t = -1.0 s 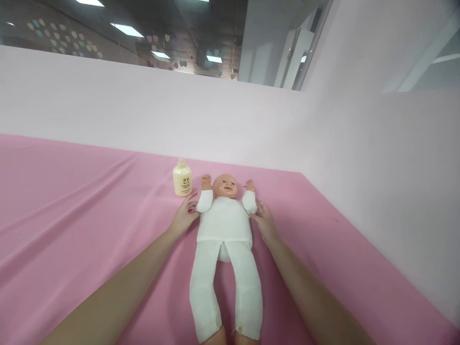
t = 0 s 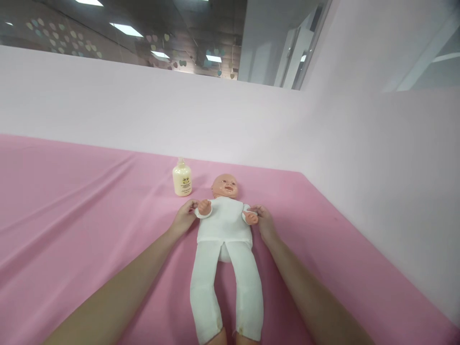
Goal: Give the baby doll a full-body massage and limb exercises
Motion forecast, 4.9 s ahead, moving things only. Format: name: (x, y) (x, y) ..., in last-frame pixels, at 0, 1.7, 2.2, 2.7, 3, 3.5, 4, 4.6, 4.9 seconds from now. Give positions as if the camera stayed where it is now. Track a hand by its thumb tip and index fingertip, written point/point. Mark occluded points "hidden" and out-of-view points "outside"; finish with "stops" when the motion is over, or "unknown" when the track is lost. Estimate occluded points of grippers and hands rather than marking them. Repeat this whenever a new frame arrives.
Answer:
left hand: (202, 210)/(202, 206) (204, 210)/(196, 193) (197, 214)/(198, 212) (199, 213)/(199, 209) (201, 209)/(199, 198) (200, 208)/(200, 197) (201, 209)/(200, 197) (200, 212)/(202, 200) (192, 216)/(199, 206)
right hand: (252, 214)/(252, 210) (249, 213)/(254, 199) unknown

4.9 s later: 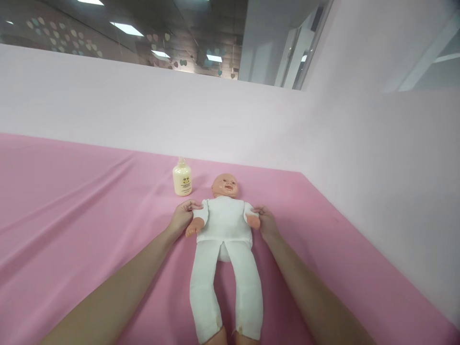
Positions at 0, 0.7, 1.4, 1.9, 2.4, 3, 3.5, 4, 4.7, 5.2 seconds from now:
left hand: (192, 215)/(199, 206) (195, 213)/(199, 206) (201, 206)/(200, 199) (201, 207)/(201, 198) (202, 206)/(202, 199) (201, 207)/(201, 198) (201, 207)/(201, 198) (201, 208)/(200, 195) (203, 210)/(198, 194) (200, 212)/(200, 206)
right hand: (254, 215)/(255, 210) (254, 214)/(255, 210) (253, 209)/(251, 207) (253, 208)/(252, 209) (253, 207)/(252, 210) (252, 207)/(252, 212) (253, 210)/(255, 200) (250, 212)/(252, 199) (249, 213)/(255, 198) (252, 213)/(254, 212)

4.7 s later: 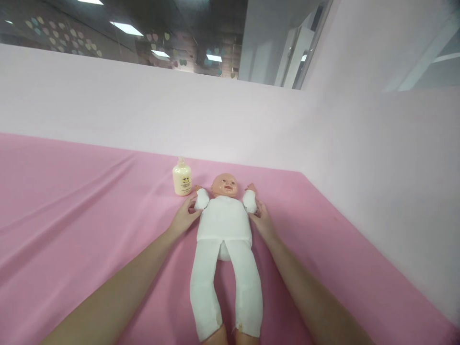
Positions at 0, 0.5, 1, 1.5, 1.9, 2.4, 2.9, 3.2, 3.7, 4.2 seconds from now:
left hand: (203, 209)/(198, 194) (200, 211)/(200, 205) (197, 212)/(200, 207) (202, 210)/(203, 202) (202, 206)/(199, 202) (200, 207)/(200, 196) (203, 208)/(197, 193) (203, 209)/(194, 191) (198, 211)/(202, 205) (195, 213)/(201, 206)
right hand: (249, 213)/(255, 198) (252, 212)/(254, 212) (253, 212)/(257, 215) (251, 210)/(250, 205) (253, 207)/(255, 201) stops

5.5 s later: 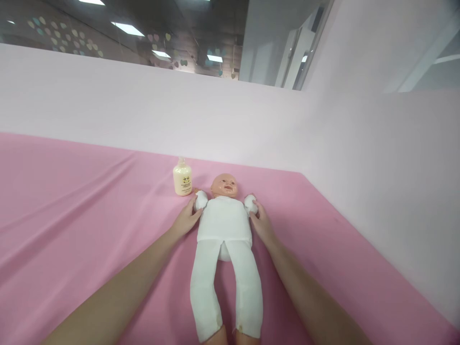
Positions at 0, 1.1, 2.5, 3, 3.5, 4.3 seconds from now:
left hand: (203, 208)/(198, 194) (199, 212)/(203, 204) (201, 207)/(200, 194) (204, 209)/(198, 191) (202, 211)/(203, 204) (200, 206)/(201, 196)

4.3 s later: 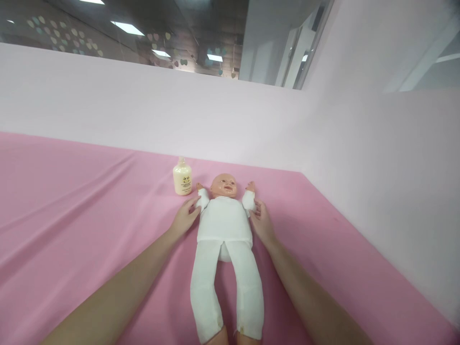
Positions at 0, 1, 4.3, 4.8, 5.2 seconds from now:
left hand: (200, 206)/(201, 196) (204, 209)/(202, 193) (194, 213)/(192, 210) (196, 212)/(194, 211) (199, 211)/(197, 208)
right hand: (250, 210)/(254, 200) (250, 211)/(254, 198) (254, 196)/(252, 195) unknown

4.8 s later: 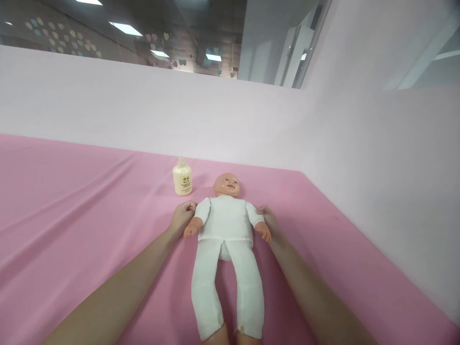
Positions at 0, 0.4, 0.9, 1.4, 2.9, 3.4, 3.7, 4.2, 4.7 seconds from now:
left hand: (196, 212)/(194, 211) (199, 211)/(197, 208) (206, 209)/(203, 200) (202, 206)/(200, 201) (199, 212)/(202, 208) (204, 209)/(203, 204) (205, 209)/(202, 209) (206, 209)/(206, 204) (206, 209)/(203, 197)

